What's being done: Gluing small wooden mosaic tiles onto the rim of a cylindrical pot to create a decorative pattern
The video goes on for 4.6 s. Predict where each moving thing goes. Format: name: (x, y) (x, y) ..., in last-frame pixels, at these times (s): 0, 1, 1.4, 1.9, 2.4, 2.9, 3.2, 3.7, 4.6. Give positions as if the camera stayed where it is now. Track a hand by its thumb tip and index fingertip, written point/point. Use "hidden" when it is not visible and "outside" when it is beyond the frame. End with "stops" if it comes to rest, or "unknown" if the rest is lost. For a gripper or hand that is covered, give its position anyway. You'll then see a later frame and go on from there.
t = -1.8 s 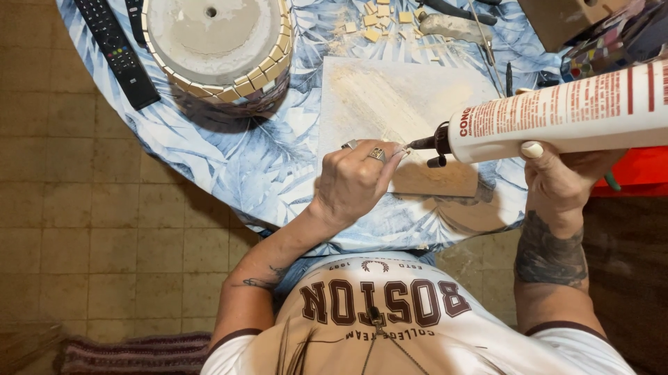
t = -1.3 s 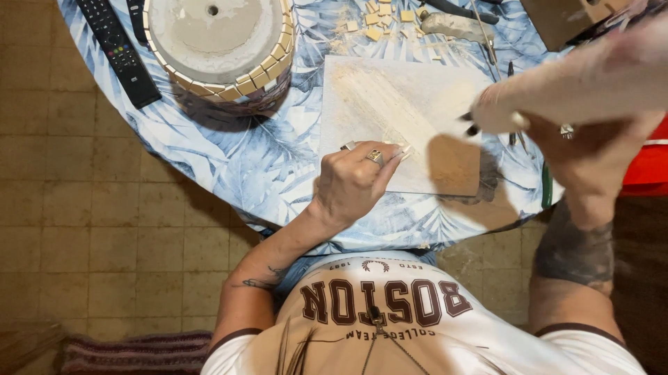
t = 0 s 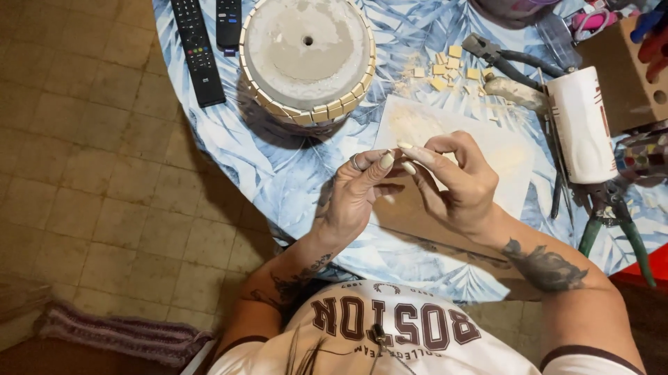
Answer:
small cream mosaic tile: (398, 154) (391, 154) (381, 153) (337, 142) (333, 141) (329, 141) (316, 129) (301, 118) (297, 115)
left hand: (387, 158)/(397, 155) (385, 167)/(398, 158) (374, 151)/(390, 153) (328, 143)/(342, 151) (326, 144)/(339, 152) (324, 145)/(337, 150) (311, 139)/(333, 137) (290, 156)/(284, 135) (292, 147)/(288, 125)
right hand: (413, 161)/(411, 150) (399, 161)/(397, 151) (386, 161)/(391, 144) (338, 144)/(343, 141) (334, 141)/(336, 141) (328, 140)/(330, 139) (322, 127)/(325, 125) (315, 108)/(307, 112) (311, 107)/(302, 108)

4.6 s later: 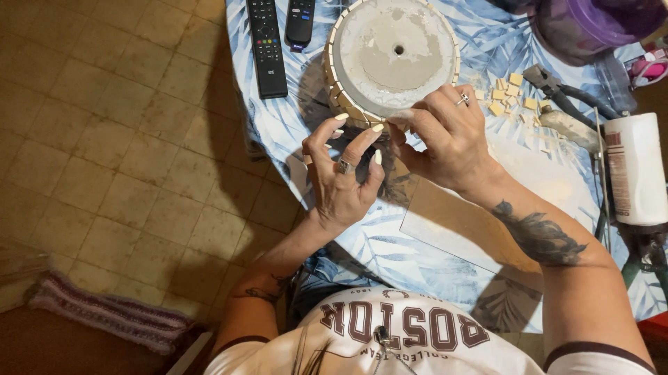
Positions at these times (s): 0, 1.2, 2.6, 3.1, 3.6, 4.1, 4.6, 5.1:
left hand: (374, 155)/(379, 134) (374, 155)/(381, 132) (364, 153)/(349, 128) stops
right hand: (401, 118)/(397, 119) (402, 154)/(395, 132) (394, 167)/(389, 153) (394, 166)/(387, 144) (397, 167)/(398, 159) (399, 161)/(403, 154) (400, 154)/(402, 151) (400, 151)/(402, 149)

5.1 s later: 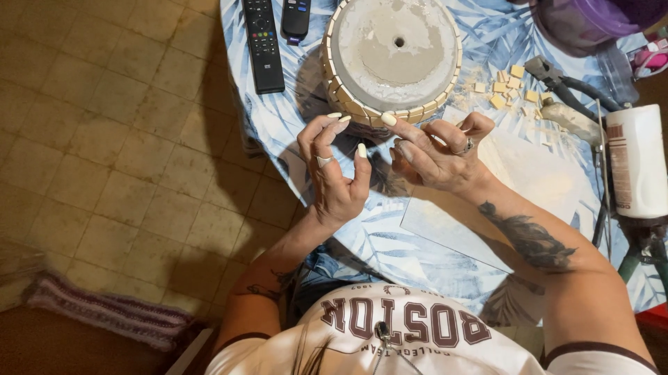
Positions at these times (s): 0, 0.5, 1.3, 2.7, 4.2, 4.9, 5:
left hand: (360, 147)/(346, 123) (361, 148)/(347, 123) (362, 152)/(356, 129) (417, 226)/(426, 234) (354, 163)/(367, 140) (377, 161)/(315, 71) (318, 102)/(299, 41)
right hand: (400, 147)/(402, 145) (404, 145)/(402, 150) (393, 149)/(397, 130) (425, 240)/(412, 194) (408, 163)/(417, 157) (451, 150)/(442, 157) (485, 104)/(467, 93)

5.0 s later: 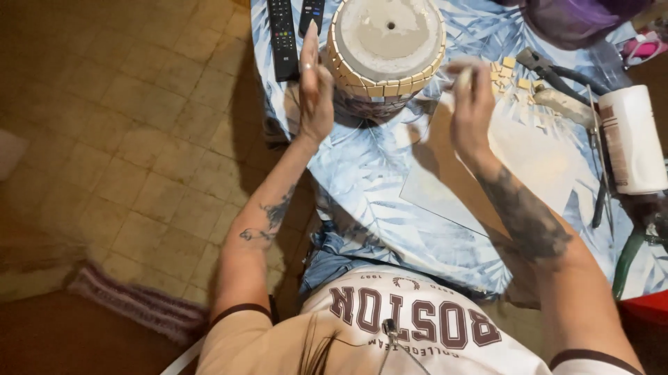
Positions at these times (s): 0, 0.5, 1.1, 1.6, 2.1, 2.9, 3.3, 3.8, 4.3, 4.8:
left hand: (320, 70)/(308, 28) (312, 26)/(339, 2) (314, 57)/(323, 26) (371, 124)/(343, 74) (383, 125)/(372, 88) (383, 124)/(370, 84) (391, 131)/(403, 107) (394, 123)/(392, 95) (397, 114)/(379, 69) (393, 111)/(376, 68)
right hand: (462, 73)/(449, 68) (458, 31)/(420, 14) (452, 15)/(406, 14) (442, 102)/(447, 74) (400, 134)/(407, 92) (409, 134)/(418, 92) (436, 84)/(428, 79) (429, 100)/(430, 82) (423, 115)/(418, 88) (417, 115)/(413, 90)

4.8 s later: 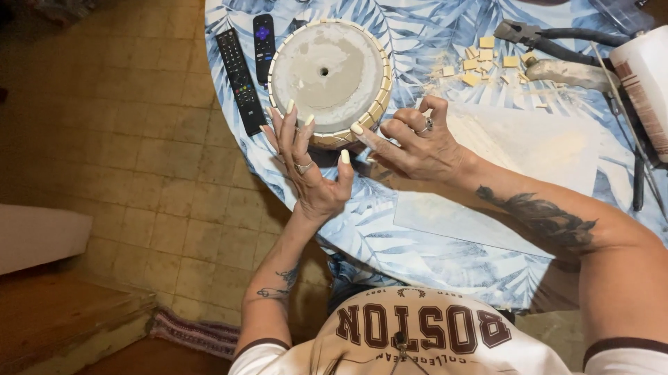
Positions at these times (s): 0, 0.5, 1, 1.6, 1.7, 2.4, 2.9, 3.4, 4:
left hand: (348, 154)/(313, 122) (345, 155)/(315, 124) (346, 155)/(317, 126) (344, 156)/(314, 127) (343, 155)/(313, 128) (340, 159)/(318, 129) (342, 170)/(344, 141) (338, 166)/(345, 139) (336, 165)/(341, 140)
right hand: (371, 155)/(360, 130) (370, 151)/(359, 127) (373, 145)/(360, 131) (377, 140)/(365, 135) (381, 142)/(363, 139) (373, 153)/(375, 156) (371, 153)/(372, 153) (367, 154)/(365, 153) (365, 160)/(349, 138)

